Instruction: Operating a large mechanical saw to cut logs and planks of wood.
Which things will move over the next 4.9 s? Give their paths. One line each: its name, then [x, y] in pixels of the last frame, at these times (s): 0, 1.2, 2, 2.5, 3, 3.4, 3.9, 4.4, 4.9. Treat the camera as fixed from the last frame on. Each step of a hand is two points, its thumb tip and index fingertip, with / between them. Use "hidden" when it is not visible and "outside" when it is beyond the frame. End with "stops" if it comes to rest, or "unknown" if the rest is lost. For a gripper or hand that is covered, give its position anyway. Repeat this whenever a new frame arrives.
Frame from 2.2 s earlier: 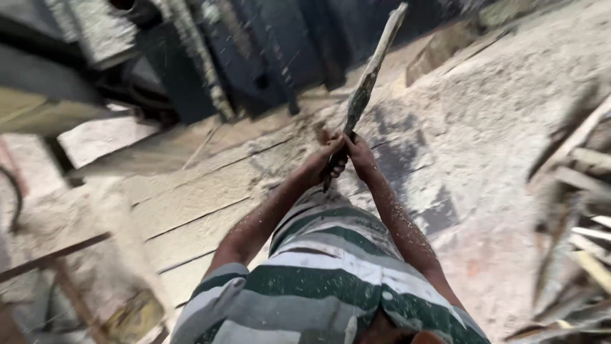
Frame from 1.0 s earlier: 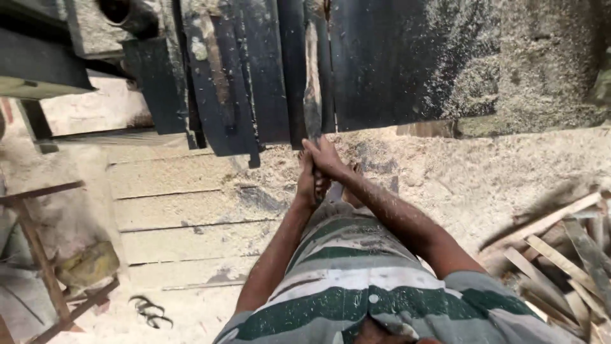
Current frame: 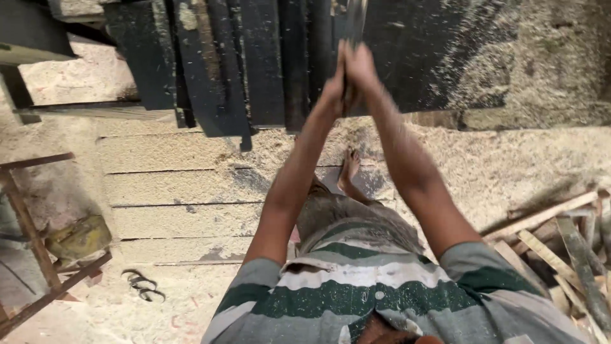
thin bark-edged wood slat: [354, 21] [20, 5] hidden hidden hidden hidden hidden hidden hidden
thick lichen-spotted log: hidden hidden hidden hidden hidden hidden [580, 21] outside outside
left hand: [337, 59]/[350, 84] [59, 31]/[76, 51] [36, 26]/[19, 27] [195, 135]/[187, 129] [259, 162]/[259, 161] [312, 113]/[311, 112] [314, 117]/[312, 116] [323, 107]/[321, 107] [407, 54]/[388, 54]
right hand: [342, 45]/[347, 59] [344, 72]/[345, 74] [309, 80]/[318, 71] [262, 100]/[276, 75] [350, 154]/[354, 149] [357, 115]/[370, 89] [535, 11]/[535, 10] outside [444, 14]/outside

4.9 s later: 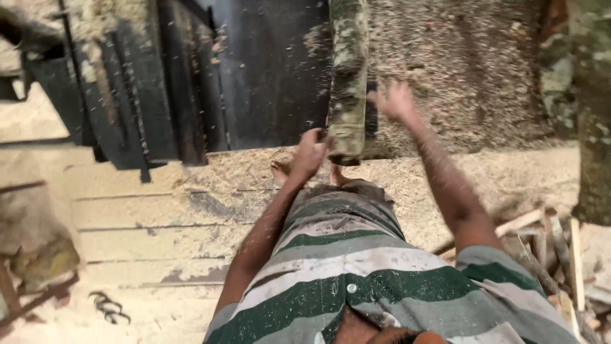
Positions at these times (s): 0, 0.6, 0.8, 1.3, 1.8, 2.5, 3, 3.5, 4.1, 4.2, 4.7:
thick lichen-spotted log: [348, 72] [323, 83] [309, 103] [330, 111] [331, 145] [308, 179] [317, 176] [338, 146] [350, 86] [345, 66] [335, 18]
left hand: [331, 138]/[320, 132] [336, 161]/[302, 148] [314, 168]/[325, 174] [358, 190]/[356, 175] [341, 214]/[343, 201] [327, 291]/[327, 269] [341, 286]/[319, 256] [364, 250]/[348, 223] [374, 191]/[350, 171] [369, 174]/[348, 159] [357, 115]/[332, 110]
right hand: [369, 95]/[393, 80] [329, 144]/[354, 141] [322, 172]/[340, 159] [352, 164]/[364, 149] [334, 193]/[348, 175] [318, 272]/[337, 248] [329, 250]/[350, 227] [352, 217]/[366, 195] [356, 156]/[372, 133] [358, 144]/[380, 119] [343, 78]/[371, 56]

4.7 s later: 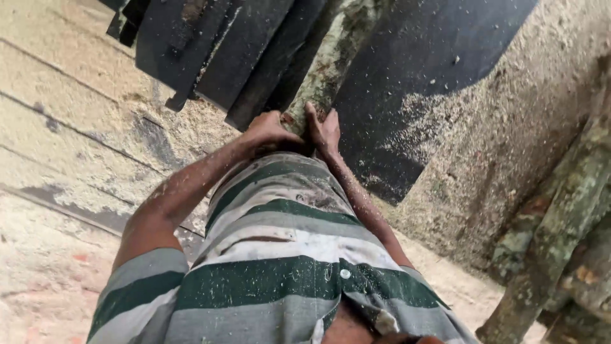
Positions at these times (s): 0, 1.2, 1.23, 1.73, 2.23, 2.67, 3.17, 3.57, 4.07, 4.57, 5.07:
thick lichen-spotted log: [334, 57] [341, 27] [339, 25] [348, 3] outside outside hidden hidden hidden [418, 107] [452, 105]
left hand: [300, 142]/[280, 121] [300, 31]/[298, 32] [299, 30]/[297, 26] outside outside outside unknown
right hand: [308, 105]/[334, 106] [356, 37]/[351, 36] [356, 35]/[352, 34] [371, 4]/outside outside outside outside [245, 94]/[240, 72] [358, 122]/[354, 118] [428, 161]/[421, 167] [441, 139]/[426, 136]

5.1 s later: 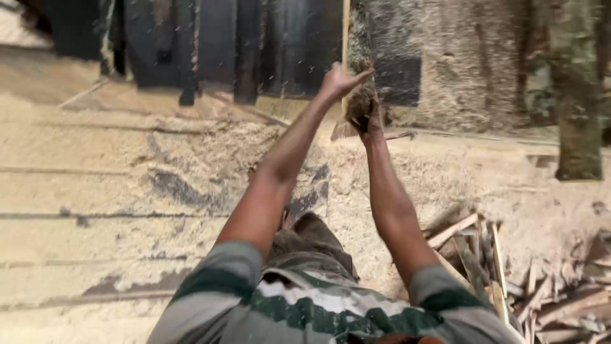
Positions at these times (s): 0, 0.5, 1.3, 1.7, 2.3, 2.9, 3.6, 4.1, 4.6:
thick lichen-spotted log: [360, 53] [287, 125] [274, 160] [272, 159] [254, 108] [255, 105] [256, 117] hidden hidden
narrow dark saw-fence spacer strip: [188, 53] [188, 53] [188, 53] [188, 53] [188, 53] [188, 53] [188, 53] [148, 126] [210, 187]
left hand: [363, 73]/[342, 75] [280, 180]/[251, 163] [272, 259]/[265, 246] [287, 257]/[248, 226] [267, 185]/[233, 160] [263, 115]/[231, 90] [185, 205]/[162, 197] [167, 183]/[144, 181] [215, 232]/[218, 240]
right hand: [371, 94]/[362, 95] [296, 154]/[310, 144] [276, 210]/[292, 189] [274, 208]/[291, 185] [260, 136]/[277, 119] [260, 75]/[270, 58] [284, 99]/[279, 101] unknown

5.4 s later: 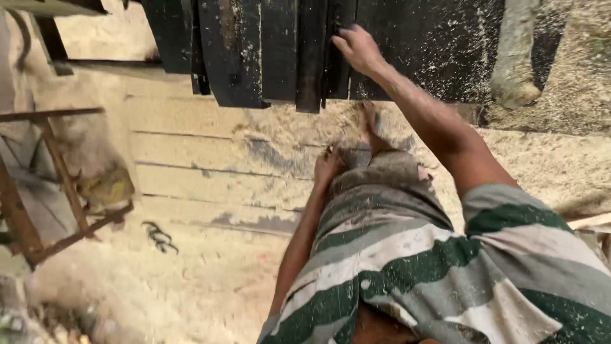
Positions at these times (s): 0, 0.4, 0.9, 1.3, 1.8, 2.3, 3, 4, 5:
thick lichen-spotted log: hidden [440, 16] [437, 63] [425, 83] [396, 69] [393, 37] outside outside hidden
slender pale gray log: [516, 50] [516, 50] [516, 50] [516, 50] [516, 50] [516, 50] [516, 50] outside [455, 94]
left hand: [335, 145]/[331, 146] [315, 165]/[311, 172] [406, 130]/[402, 131] [402, 192]/[386, 177] [391, 174]/[377, 163] [393, 157]/[372, 147] [382, 55]/[354, 22] outside [406, 163]/[405, 169]
right hand: [337, 34]/[343, 29] [452, 18]/[458, 14] [415, 107]/[445, 83] [413, 95]/[447, 76] [386, 76]/[417, 51] [383, 59]/[416, 34] [358, 23]/[390, 11] outside [408, 166]/[434, 138]

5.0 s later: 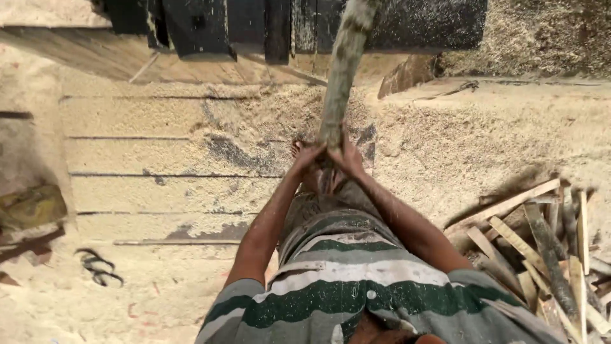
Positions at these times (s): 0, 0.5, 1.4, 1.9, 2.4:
slender pale gray log: [344, 67] [316, 115] [314, 29] outside hidden
narrow dark saw-fence spacer strip: [291, 32] [291, 32] [291, 32] [291, 32] [281, 42]
left hand: [325, 144]/[327, 152] [312, 215]/[318, 216] [311, 87]/[315, 95] [292, 113]/[295, 118] [269, 83]/[272, 85]
right hand: [326, 146]/[347, 119] [316, 215]/[326, 190] [330, 67]/[339, 64] outside unknown

